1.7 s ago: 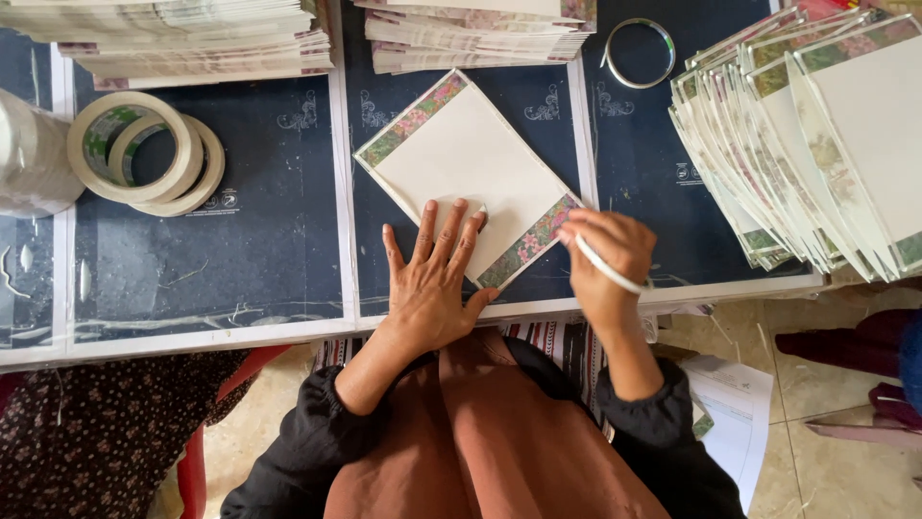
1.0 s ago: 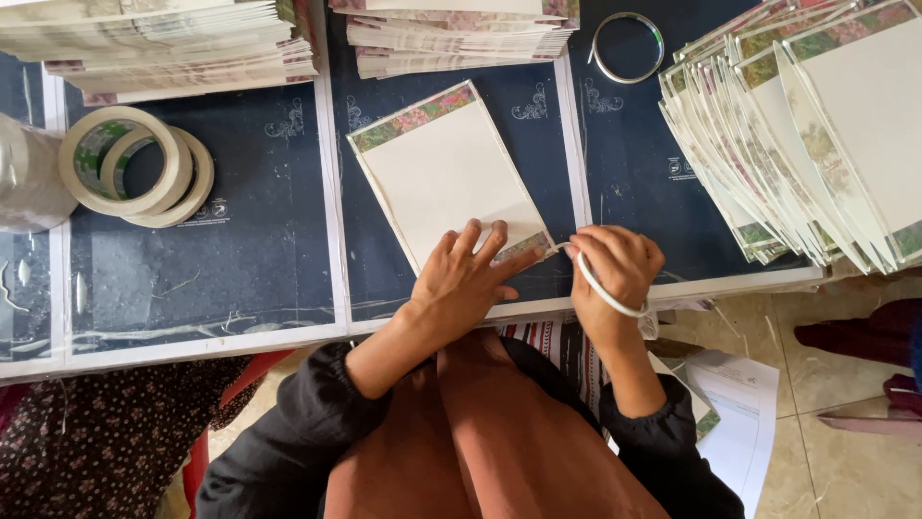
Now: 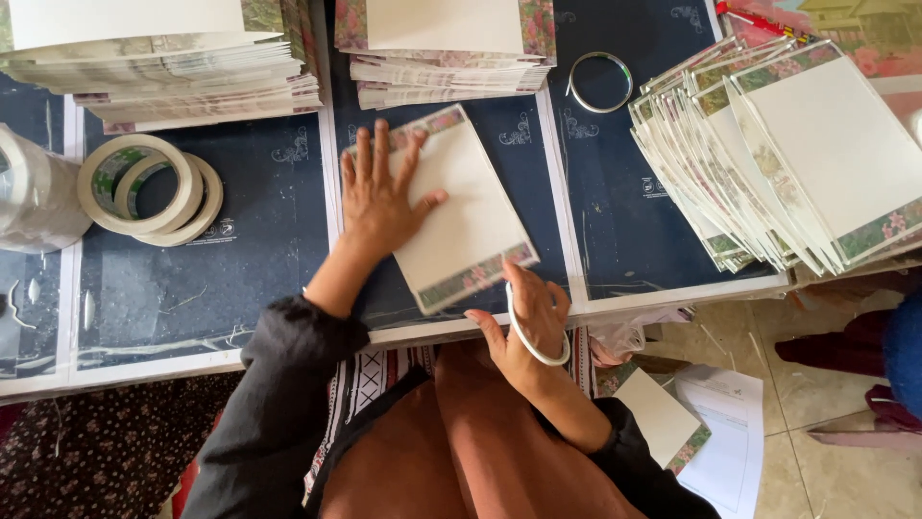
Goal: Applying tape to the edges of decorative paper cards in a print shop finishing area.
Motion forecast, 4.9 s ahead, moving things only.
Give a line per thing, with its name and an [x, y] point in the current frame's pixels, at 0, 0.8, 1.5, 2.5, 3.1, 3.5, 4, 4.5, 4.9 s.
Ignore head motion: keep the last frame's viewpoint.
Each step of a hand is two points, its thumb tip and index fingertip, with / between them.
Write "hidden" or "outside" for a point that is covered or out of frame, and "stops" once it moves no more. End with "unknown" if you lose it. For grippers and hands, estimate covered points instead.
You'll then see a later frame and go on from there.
thin white tape roll: [536, 329] [538, 329] [541, 329] [516, 353] [645, 270] [641, 279] [513, 360] [525, 354] [530, 334]
floral-bordered white card: [439, 209] [562, 186] [750, 150] stops
floral-bordered white card: [444, 26] [456, 21] [501, 210] [497, 219] [496, 224] [499, 207] [463, 206] stops
left hand: [446, 195]/[420, 134] [374, 36]/outside [468, 275]/[468, 210] [466, 303]/[460, 225] [470, 335]/[470, 237] [444, 287]/[445, 212] [439, 262]/[431, 209] [466, 314]/[462, 233] [482, 312]/[456, 233]

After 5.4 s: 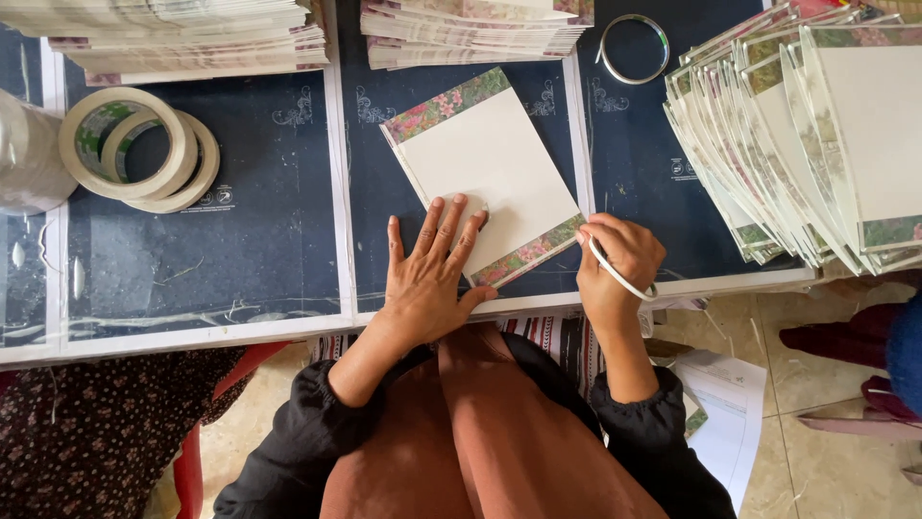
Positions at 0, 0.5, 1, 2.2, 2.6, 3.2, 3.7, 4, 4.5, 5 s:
thin white tape roll: [619, 270] [511, 356] [523, 332] [525, 340] [540, 319] [606, 238] [627, 249] [604, 319] [677, 357] outside
floral-bordered white card: [483, 180] [497, 204] [496, 198] [457, 180] [456, 180] [452, 181] [455, 179] [455, 175] [573, 255] outside
left hand: [496, 295]/[482, 215] [445, 249]/[464, 200] [467, 307]/[468, 235] [456, 261]/[474, 207] [476, 296]/[480, 226] [484, 293]/[477, 224] [510, 264]/[544, 226] [525, 250]/[554, 217] [465, 201]/[463, 130] outside
right hand: [578, 231]/[582, 223] [447, 335]/[473, 305] [477, 289]/[478, 288] [466, 306]/[490, 286] [490, 283]/[494, 279] [561, 205]/[564, 205] [581, 211]/[585, 209] [562, 265]/[561, 263] [622, 329]/[653, 307] outside

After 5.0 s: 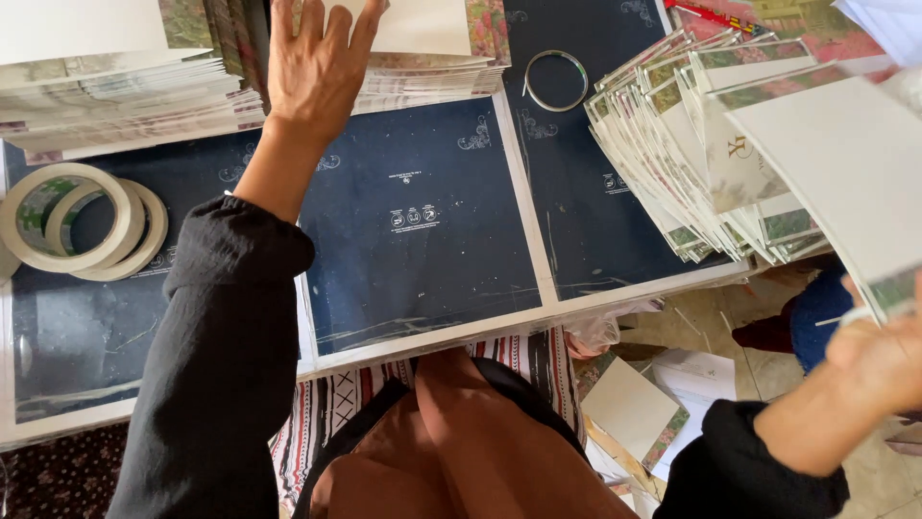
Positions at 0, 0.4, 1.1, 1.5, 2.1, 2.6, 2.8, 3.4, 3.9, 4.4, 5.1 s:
thin white tape roll: [856, 316] [832, 343] [480, 350] [567, 290] [575, 292] [504, 344] [503, 332] [562, 263] [465, 371] [489, 347] [489, 347]
floral-bordered white card: [843, 185] [748, 129] stops
floral-bordered white card: [403, 24] [435, 162] [459, 227] [458, 221] [452, 188] [414, 213] [415, 213] [413, 214] [433, 230] stops
left hand: [314, 34]/outside [435, 240]/[470, 211] [439, 330]/[434, 237] [439, 336]/[439, 241] [376, 254]/[380, 201] [444, 315]/[448, 258] [447, 319]/[446, 256] [448, 318]/[449, 259] [401, 300]/[411, 251] [419, 332]/[413, 260] [431, 330]/[409, 257]
right hand: [905, 256]/[914, 246] [794, 259]/[835, 254] [439, 325]/[434, 325] [514, 276]/[517, 268] [523, 258]/[528, 253] [454, 318]/[454, 308] [455, 304]/[456, 298] [517, 233]/[518, 227] [405, 353]/[425, 334] [430, 338]/[431, 318] [434, 317]/[434, 315]

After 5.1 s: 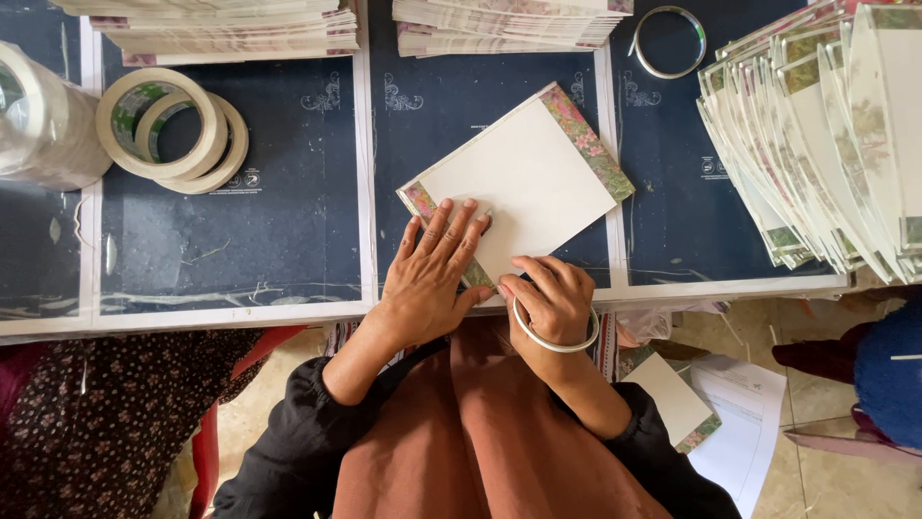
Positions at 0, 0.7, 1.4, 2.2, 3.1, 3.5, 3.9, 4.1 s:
thin white tape roll: [555, 323] [664, 225] [539, 333] [553, 315] [607, 279] [617, 303] [596, 365] [598, 354]
floral-bordered white card: [516, 192] [508, 190] [476, 176] [471, 174] [460, 185] [457, 189] [460, 198] [514, 247]
left hand: [494, 295]/[484, 217] [496, 296]/[487, 219] [453, 236]/[463, 179] [497, 288]/[479, 213] [498, 299]/[522, 243] [530, 312]/[549, 255] [465, 180]/[454, 106] [480, 220]/[471, 138]
right hand: [501, 283]/[501, 280] [608, 193]/[616, 194] [475, 303]/[503, 280] [502, 276]/[505, 272] [553, 238]/[563, 236] [575, 259]/[575, 254] [546, 338]/[549, 311] [547, 338]/[568, 291]

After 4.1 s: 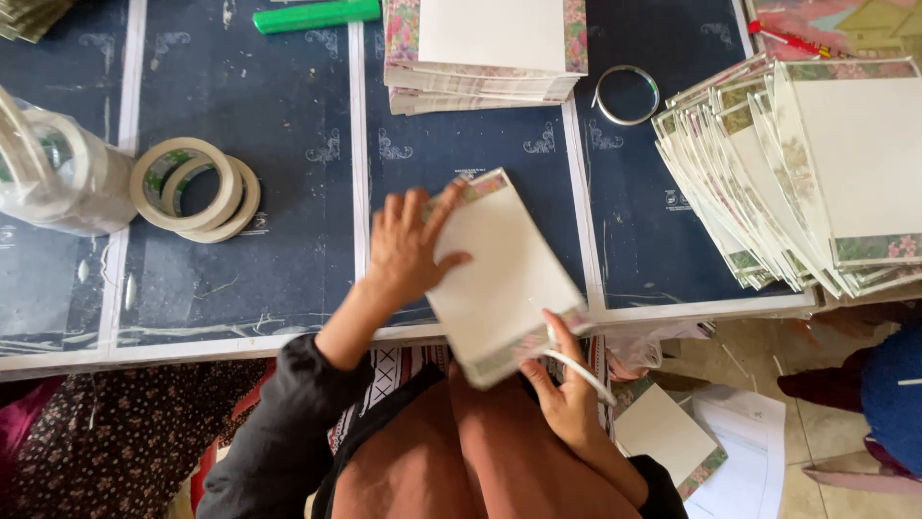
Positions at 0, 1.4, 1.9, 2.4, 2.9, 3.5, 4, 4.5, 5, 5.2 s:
thin white tape roll: [579, 375] hidden [830, 117] [541, 335] [515, 357] [661, 285] [642, 294] [584, 344] [542, 374] [510, 383]
floral-bordered white card: [497, 277] hidden [815, 204] stops
floral-bordered white card: [487, 35] [533, 130] [518, 226] [506, 228] [502, 227] [505, 225] [505, 227] [472, 214] [424, 225] [422, 221]
left hand: [469, 255]/[456, 183] [499, 192]/[550, 174] [501, 287]/[556, 262] [479, 285]/[488, 220] [473, 328]/[479, 230] [474, 329]/[482, 236] [466, 318]/[481, 237] [421, 308]/[445, 251] [442, 339]/[414, 259] [423, 287]/[396, 219]

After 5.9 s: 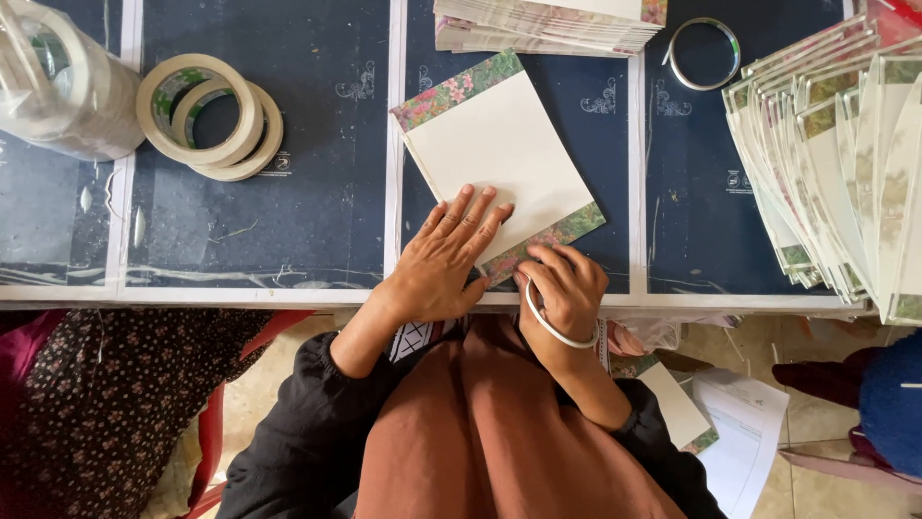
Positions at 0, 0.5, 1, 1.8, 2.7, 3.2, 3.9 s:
thin white tape roll: [560, 316] [636, 270] [610, 316] [569, 314] [642, 271] [689, 188] [563, 335]
floral-bordered white card: [497, 170] [496, 170] [530, 165] [537, 172] [536, 172] [535, 175] [498, 165]
left hand: [486, 288]/[505, 208] [501, 285]/[504, 207] [453, 245]/[469, 190] [518, 283]/[501, 199] [519, 287]/[496, 194] [513, 287]/[512, 202] [502, 269]/[513, 196]
right hand: [517, 274]/[521, 268] [592, 233]/[596, 227] [565, 269]/[574, 261] [526, 270]/[523, 267] [576, 251]/[578, 244] [635, 165]/[640, 163] [509, 297]/[525, 277]

